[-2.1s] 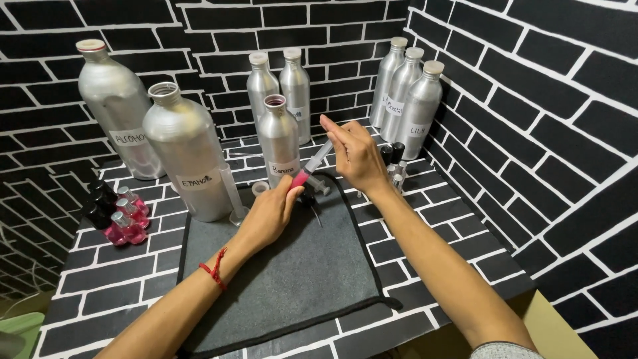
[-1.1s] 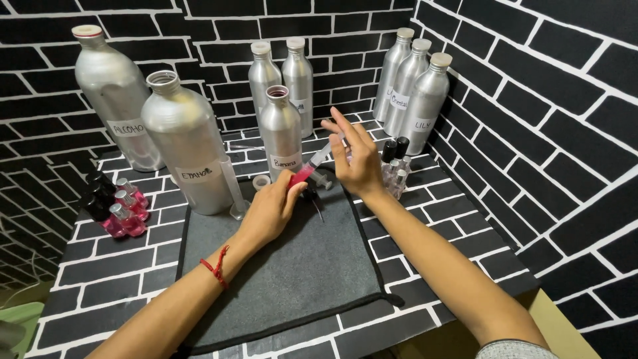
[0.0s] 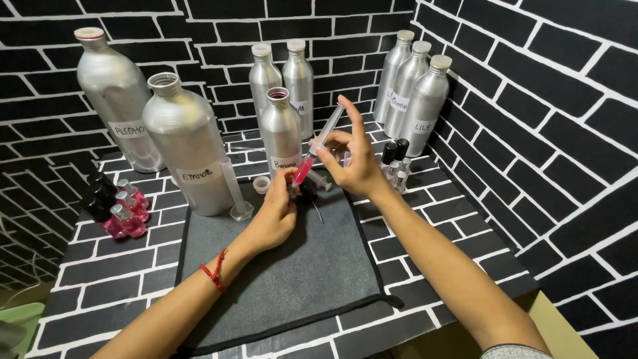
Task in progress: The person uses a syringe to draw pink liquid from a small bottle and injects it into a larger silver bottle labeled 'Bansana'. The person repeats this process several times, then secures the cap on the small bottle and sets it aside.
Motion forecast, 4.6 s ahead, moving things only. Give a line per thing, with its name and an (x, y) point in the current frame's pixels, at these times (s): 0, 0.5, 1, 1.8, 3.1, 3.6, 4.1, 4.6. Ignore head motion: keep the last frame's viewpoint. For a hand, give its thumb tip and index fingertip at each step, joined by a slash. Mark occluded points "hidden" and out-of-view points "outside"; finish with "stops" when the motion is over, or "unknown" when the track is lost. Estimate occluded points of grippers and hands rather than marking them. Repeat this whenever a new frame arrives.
left hand: (292, 207)/(301, 171) (296, 204)/(298, 177) (301, 205)/(298, 181) stops
right hand: (319, 150)/(341, 98) (322, 150)/(341, 100) (320, 148)/(344, 99) (314, 152)/(353, 95) (320, 142)/(344, 94) stops

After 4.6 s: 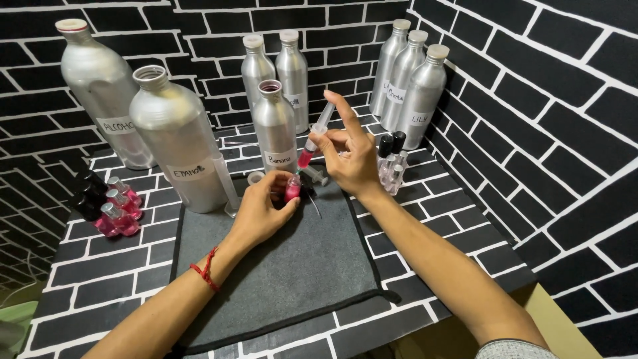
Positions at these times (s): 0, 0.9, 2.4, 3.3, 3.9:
clear plastic syringe: (314, 137) (307, 144) (304, 140) (308, 125) (310, 121)
right hand: (316, 135)/(327, 96) (307, 139)/(317, 104) (299, 133)/(305, 97) (325, 84)/(302, 108) (319, 77)/(315, 108)

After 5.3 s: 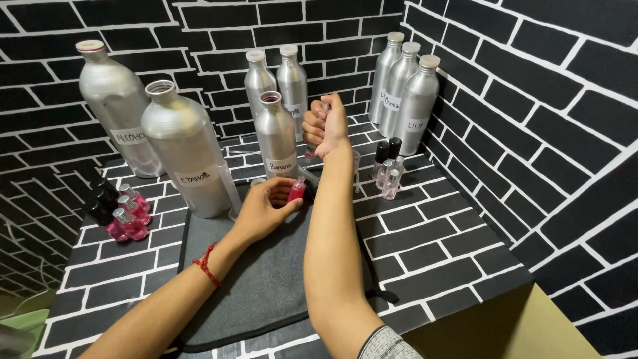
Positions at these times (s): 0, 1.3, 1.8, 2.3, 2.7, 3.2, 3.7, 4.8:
right hand: (320, 97)/(325, 116) (325, 75)/(305, 109) (317, 90)/(320, 110) (316, 94)/(313, 98) (312, 89)/(304, 103) (315, 91)/(312, 107) (340, 80)/(320, 100) (324, 92)/(314, 101)

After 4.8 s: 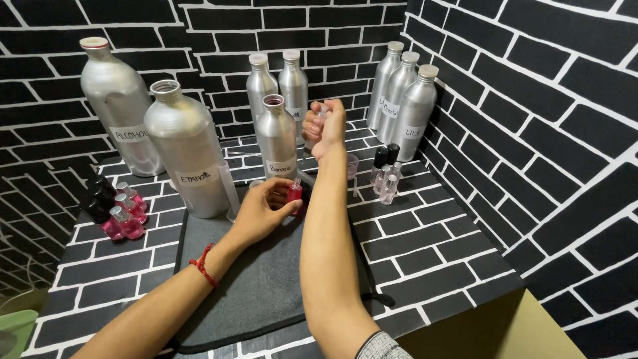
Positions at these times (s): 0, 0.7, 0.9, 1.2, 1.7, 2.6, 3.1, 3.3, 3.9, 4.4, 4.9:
clear plastic syringe: (316, 132) (317, 129) (317, 129) (316, 133) (318, 132) (320, 155) (329, 172) (326, 177) stops
small glass perfume bottle: (294, 193) (295, 194) (295, 194) (295, 194) (294, 194) (284, 197) stops
left hand: (303, 205)/(295, 182) (304, 204)/(295, 182) (304, 204)/(295, 183) (304, 205)/(294, 183) (302, 205)/(294, 183) (292, 207)/(283, 191) (293, 207)/(283, 189) (294, 208)/(283, 191) (292, 207)/(281, 190) stops
right hand: (324, 98)/(314, 106) (339, 87)/(300, 94) (349, 86)/(305, 91) (323, 103)/(306, 98) (329, 96)/(318, 102) (306, 128)/(309, 130) (313, 153)/(322, 151) (320, 165)/(322, 149) (326, 170)/(323, 161) (304, 185)/(305, 182) (303, 200)/(305, 190)

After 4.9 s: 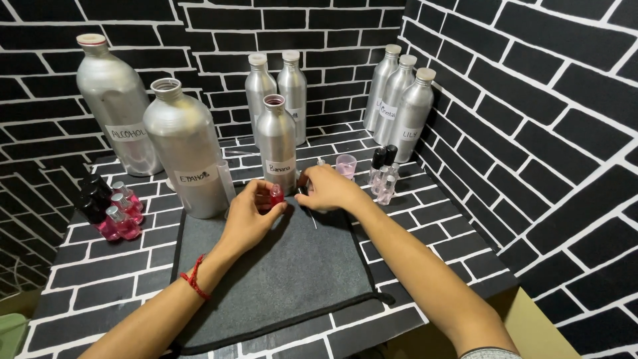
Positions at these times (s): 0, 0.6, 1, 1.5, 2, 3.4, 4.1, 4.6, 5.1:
black spray pump with dip tube: (305, 193) (306, 165) (312, 159) (314, 160) (299, 175) (295, 185) stops
left hand: (287, 207)/(273, 190) (287, 205)/(279, 187) (286, 202)/(281, 183) stops
right hand: (298, 200)/(300, 190) (306, 155)/(310, 151) (315, 145)/(319, 151) (315, 146)/(316, 150) (299, 167)/(300, 159) (295, 181)/(319, 188) (294, 180)/(315, 188) (294, 185)/(317, 190) (295, 191)/(315, 187)

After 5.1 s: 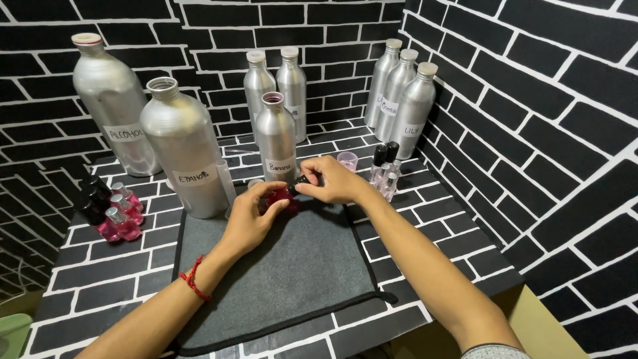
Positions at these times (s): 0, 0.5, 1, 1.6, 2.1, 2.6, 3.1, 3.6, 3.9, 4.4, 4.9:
small glass perfume bottle: (279, 196) (278, 197) (277, 197) (282, 197) (284, 198) (285, 198) (270, 197) (266, 195) (271, 201) (278, 191) (270, 200)
black spray pump with dip tube: (296, 184) (295, 184) (293, 185) (298, 186) (299, 185) (301, 184) (281, 180) (273, 179) (272, 174) (278, 167) (271, 178)
black perfume bottle cap: hidden hidden hidden hidden hidden (305, 194) (316, 182) (314, 185) (311, 184) stops
left hand: (288, 201)/(286, 183) (288, 199)/(287, 183) (288, 203)/(286, 187) (293, 202)/(289, 185) (295, 205)/(289, 185) (297, 208)/(290, 186) (282, 201)/(276, 185) (274, 183)/(279, 184) (270, 176)/(284, 185) (270, 158)/(290, 174) (260, 161)/(284, 192)
right hand: (296, 189)/(316, 185) (295, 183)/(302, 170) (294, 181)/(296, 175) (295, 181)/(300, 187) (295, 171)/(312, 191) (305, 172)/(315, 188) (310, 173)/(321, 181) (301, 197)/(311, 186) (304, 198)/(304, 185) (304, 198)/(301, 188) (299, 198)/(298, 189)

